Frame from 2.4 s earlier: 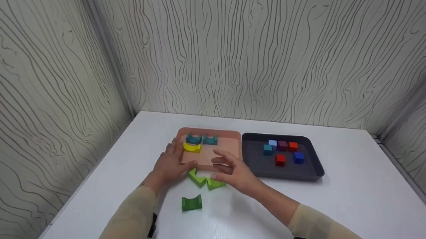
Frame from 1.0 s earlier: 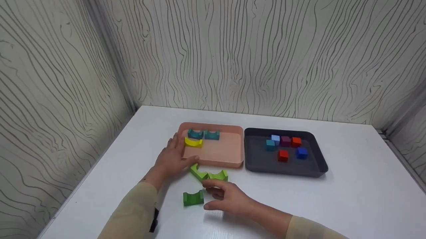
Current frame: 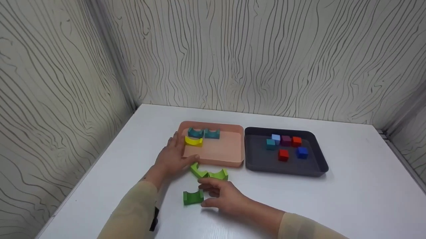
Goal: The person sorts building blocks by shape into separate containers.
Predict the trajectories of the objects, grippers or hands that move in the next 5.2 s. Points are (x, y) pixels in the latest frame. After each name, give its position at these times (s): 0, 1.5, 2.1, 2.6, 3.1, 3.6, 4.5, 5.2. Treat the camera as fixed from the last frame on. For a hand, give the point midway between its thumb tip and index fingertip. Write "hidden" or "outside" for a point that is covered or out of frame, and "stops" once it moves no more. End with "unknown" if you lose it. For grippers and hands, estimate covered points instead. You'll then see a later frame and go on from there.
dark green arch block: (193, 198) (193, 198) (193, 199) (195, 201) (204, 184) (207, 168) (207, 142) (212, 135)
right hand: (205, 196) (204, 200) (204, 201) (206, 201) (216, 187) (218, 170) (218, 146) (221, 140)

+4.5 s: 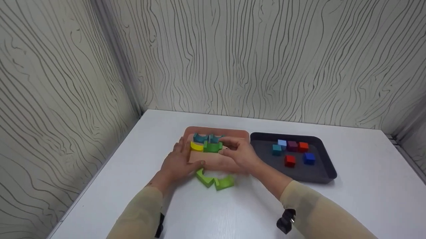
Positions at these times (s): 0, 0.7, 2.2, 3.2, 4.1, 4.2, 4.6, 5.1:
dark green arch block: (212, 147) (218, 140) (218, 147) stops
right hand: (223, 151) (227, 145) (228, 151) (228, 150) (229, 155) (230, 158) (232, 167) (233, 177)

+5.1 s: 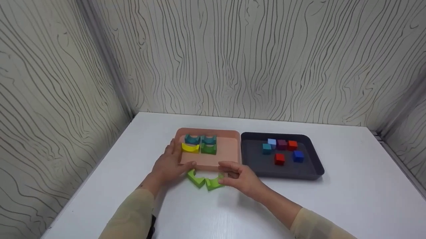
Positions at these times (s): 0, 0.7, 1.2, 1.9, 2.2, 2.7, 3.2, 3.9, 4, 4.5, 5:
lime green arch block: (215, 184) (215, 183) (215, 184) (215, 184) (214, 185) (215, 185) (215, 185) (213, 166) (213, 161) (213, 147) (212, 146)
right hand: (224, 176) (225, 182) (227, 184) (225, 186) (225, 187) (226, 187) (226, 187) (225, 168) (225, 164) (224, 150) (223, 149)

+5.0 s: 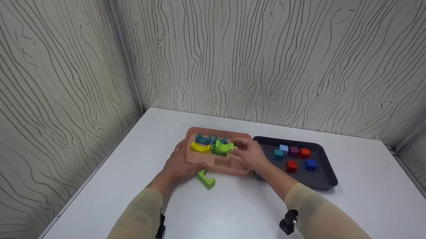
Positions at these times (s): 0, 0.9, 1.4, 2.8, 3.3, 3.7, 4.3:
lime green arch block: (224, 148) (212, 158) stops
right hand: (235, 152) (217, 162) (216, 165) (219, 163) (218, 163) (223, 161) (222, 181)

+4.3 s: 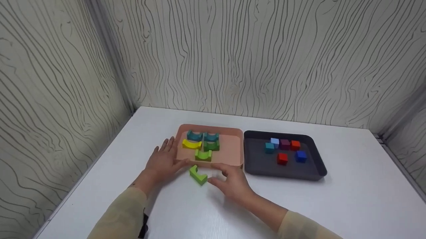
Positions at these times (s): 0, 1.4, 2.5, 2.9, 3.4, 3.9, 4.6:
lime green arch block: (198, 176) (198, 175) (198, 175) (201, 178) (215, 169) (221, 157) (225, 150)
right hand: (214, 177) (208, 184) (208, 182) (212, 184) (226, 174) (235, 162) (238, 155)

